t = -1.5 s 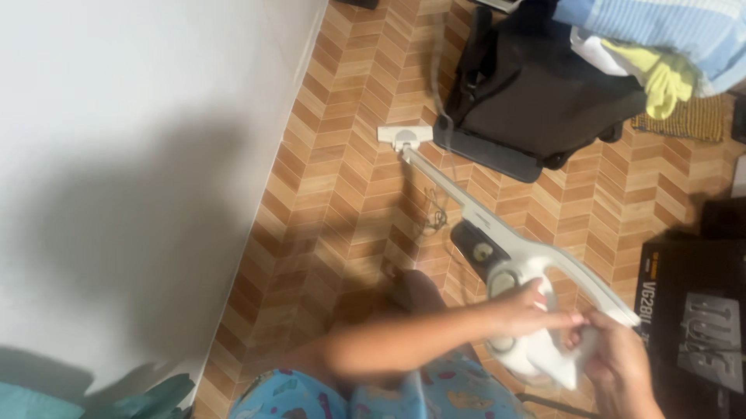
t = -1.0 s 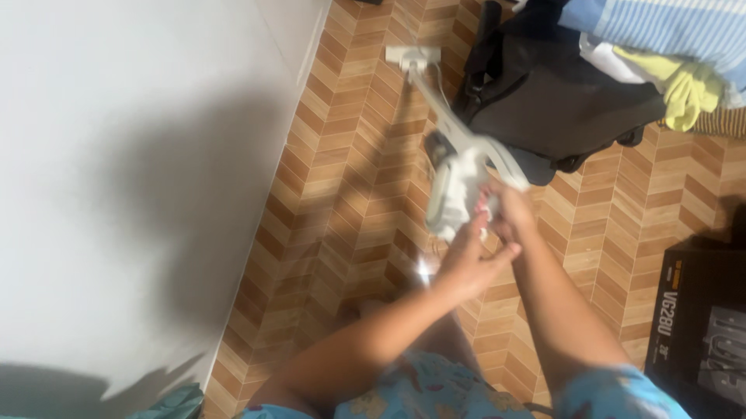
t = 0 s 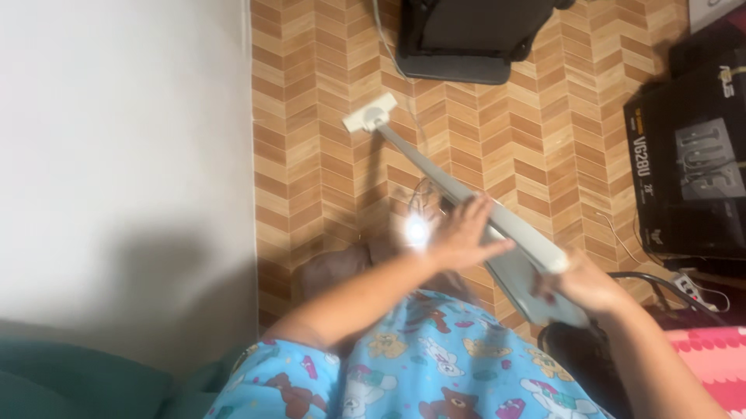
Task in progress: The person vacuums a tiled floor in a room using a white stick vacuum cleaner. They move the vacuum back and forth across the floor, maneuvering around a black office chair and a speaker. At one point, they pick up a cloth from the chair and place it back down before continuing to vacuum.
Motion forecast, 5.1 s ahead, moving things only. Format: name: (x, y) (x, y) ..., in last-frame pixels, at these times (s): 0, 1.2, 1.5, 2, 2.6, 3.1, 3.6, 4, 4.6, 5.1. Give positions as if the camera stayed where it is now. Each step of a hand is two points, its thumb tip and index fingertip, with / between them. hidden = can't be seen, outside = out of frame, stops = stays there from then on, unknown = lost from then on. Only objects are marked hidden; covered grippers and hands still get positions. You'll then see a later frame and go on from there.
white stick vacuum cleaner: (472, 207) (473, 304) (512, 282) (549, 312) (425, 228) (555, 299) (572, 243) (458, 173) (518, 133) (437, 51)
left hand: (512, 246)/(488, 194) (655, 395)/(566, 319) (619, 330)/(566, 277) (662, 410)/(640, 357) (475, 248)/(451, 227) (635, 319)/(619, 328) (627, 244)/(616, 247) (500, 167)/(457, 157) (615, 130)/(585, 114) (485, 6)/(473, 31)
right hand: (536, 285)/(533, 278) (692, 382)/(660, 330) (654, 362)/(640, 328) outside (467, 274)/(464, 269) (699, 408)/(695, 391) (715, 311)/(705, 297) (543, 223)/(531, 208) (665, 159)/(656, 141) (524, 58)/(508, 55)

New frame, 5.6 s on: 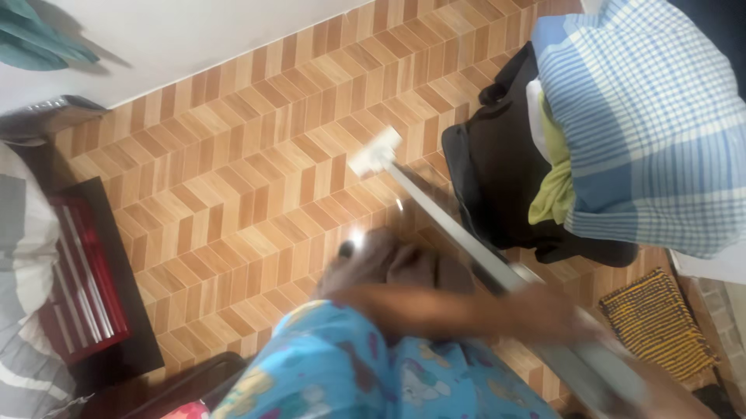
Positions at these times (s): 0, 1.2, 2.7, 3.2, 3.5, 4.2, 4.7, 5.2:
white stick vacuum cleaner: (504, 277) (349, 166) (503, 273) (358, 220) (432, 228) (491, 225) (424, 248) (453, 227)
left hand: (600, 343)/(556, 337) (394, 183)/(390, 184) (550, 311)/(558, 288) (381, 245)/(385, 225) (494, 270)/(475, 247) (555, 240)/(542, 217) (473, 246)/(458, 237) (504, 214)/(488, 206)
right hand: (585, 379)/(587, 350) (388, 244)/(391, 238) (607, 355)/(597, 327) (424, 272)/(415, 256) (531, 283)/(509, 262) (619, 238)/(590, 203) (525, 245)/(508, 241) (569, 209)/(535, 199)

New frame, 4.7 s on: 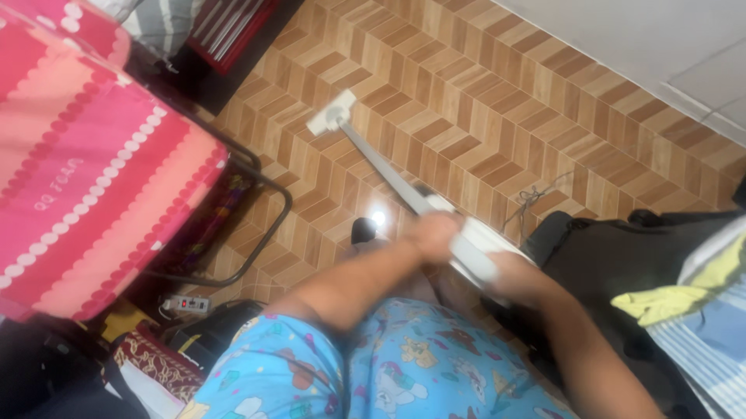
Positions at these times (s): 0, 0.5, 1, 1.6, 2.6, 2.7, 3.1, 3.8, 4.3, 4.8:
white stick vacuum cleaner: (429, 209) (467, 215) (337, 134) (527, 189) (488, 150) (510, 158) (492, 137) (432, 78) (403, 26) (470, 177)
left hand: (456, 250)/(456, 234) (507, 248)/(505, 231) (356, 150)/(355, 140) (573, 212)/(598, 187) (515, 169)/(530, 138) (544, 184)/(566, 154) (528, 168)/(553, 152) (456, 102)/(473, 87) (426, 52)/(440, 39) (498, 204)/(513, 186)
right hand: (487, 289)/(480, 276) (551, 294)/(539, 265) (398, 182)/(388, 170) (673, 270)/(659, 255) (570, 196)/(575, 179) (601, 225)/(609, 204) (565, 212)/(575, 200) (472, 136)/(480, 132) (435, 76)/(438, 77) (522, 255)/(523, 252)

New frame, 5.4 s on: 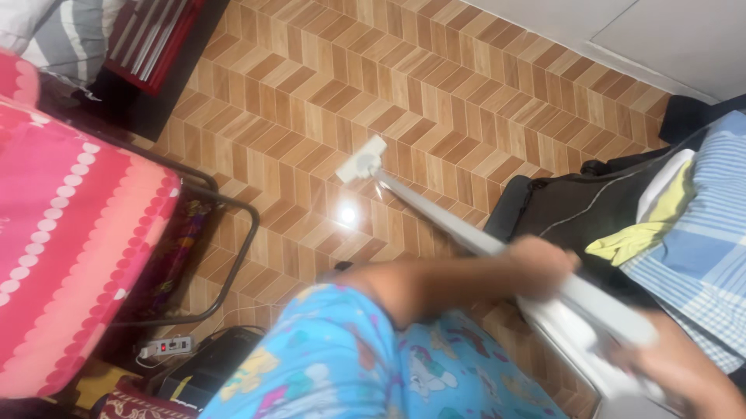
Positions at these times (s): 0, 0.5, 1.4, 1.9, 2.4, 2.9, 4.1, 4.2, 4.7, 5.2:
white stick vacuum cleaner: (513, 258) (341, 142) (297, 139) (311, 180) (300, 188) (237, 161) (491, 308) (489, 318) (369, 228) (406, 271)
left hand: (550, 281)/(552, 267) (347, 146)/(337, 124) (327, 146)/(334, 150) (335, 188)/(342, 187) (332, 184)/(341, 182) (261, 161)/(273, 159) (621, 377)/(613, 359) (616, 400)/(609, 382) (427, 271)/(425, 269) (487, 356)/(481, 351)
right hand: (603, 353)/(602, 338) (366, 179)/(361, 169) (314, 171)/(307, 162) (331, 212)/(324, 210) (339, 211)/(329, 212) (264, 189)/(255, 191) (574, 350)/(565, 336) (568, 366)/(561, 354) (410, 267)/(407, 261) (469, 338)/(466, 327)

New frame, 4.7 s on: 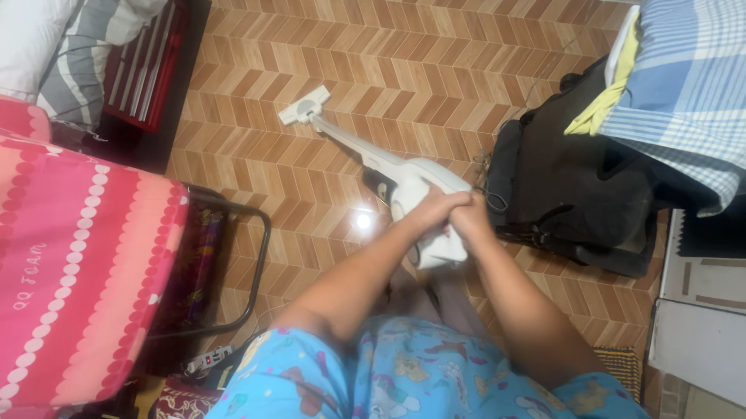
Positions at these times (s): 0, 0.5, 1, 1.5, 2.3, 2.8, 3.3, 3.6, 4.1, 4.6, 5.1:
white stick vacuum cleaner: (402, 180) (451, 206) (380, 127) (442, 125) outside (409, 14) (412, 121) (443, 179) (508, 281) (475, 145) (464, 35)
left hand: (470, 197)/(467, 201) (556, 243)/(548, 249) (447, 151)/(444, 152) (510, 175)/(494, 177) (434, 21)/(435, 26) (435, 33)/(438, 40) (449, 152)/(448, 158) (511, 221)/(506, 233) (635, 401)/(596, 399) (541, 211)/(521, 227) (500, 72)/(493, 86)
right hand: (453, 205)/(448, 201) (532, 247)/(525, 240) (432, 166)/(427, 159) (484, 157)/(476, 161) (416, 45)/(419, 32) (422, 52)/(421, 45) (423, 166)/(422, 166) (476, 236)/(473, 237) (589, 380)/(577, 372) (515, 198)/(502, 200) (471, 84)/(471, 80)

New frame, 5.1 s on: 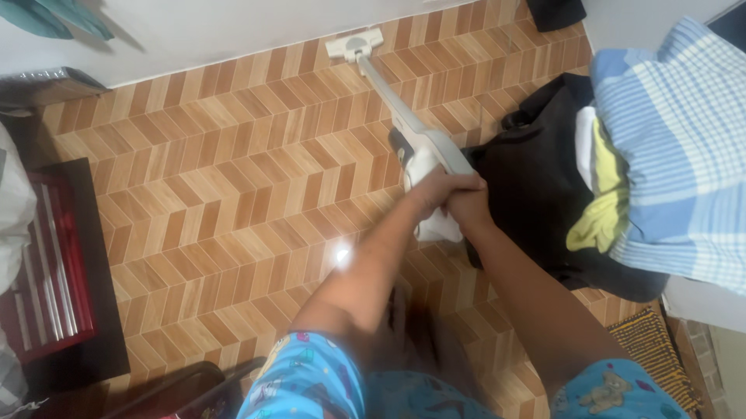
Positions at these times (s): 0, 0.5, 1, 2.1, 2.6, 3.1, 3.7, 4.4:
white stick vacuum cleaner: (422, 145) (438, 187) (531, 326) (557, 342) (489, 244) (469, 158) (512, 83) (528, 77)
blue and white checked cloth: (676, 157) (676, 157) (676, 157) (676, 157) (676, 157) (676, 157) (683, 95) (697, 90)
left hand: (481, 181)/(475, 187) (499, 232)/(495, 233) (615, 384)/(614, 396) (654, 387)/(649, 387) (538, 257)/(527, 250) (511, 168)/(492, 166) (548, 85)/(526, 89) (550, 90)/(533, 90)
right hand: (447, 184)/(445, 180) (462, 232)/(460, 229) (609, 385)/(575, 376) (603, 401)/(592, 366) (504, 298)/(491, 263) outside (704, 22)/outside (716, 12)/outside

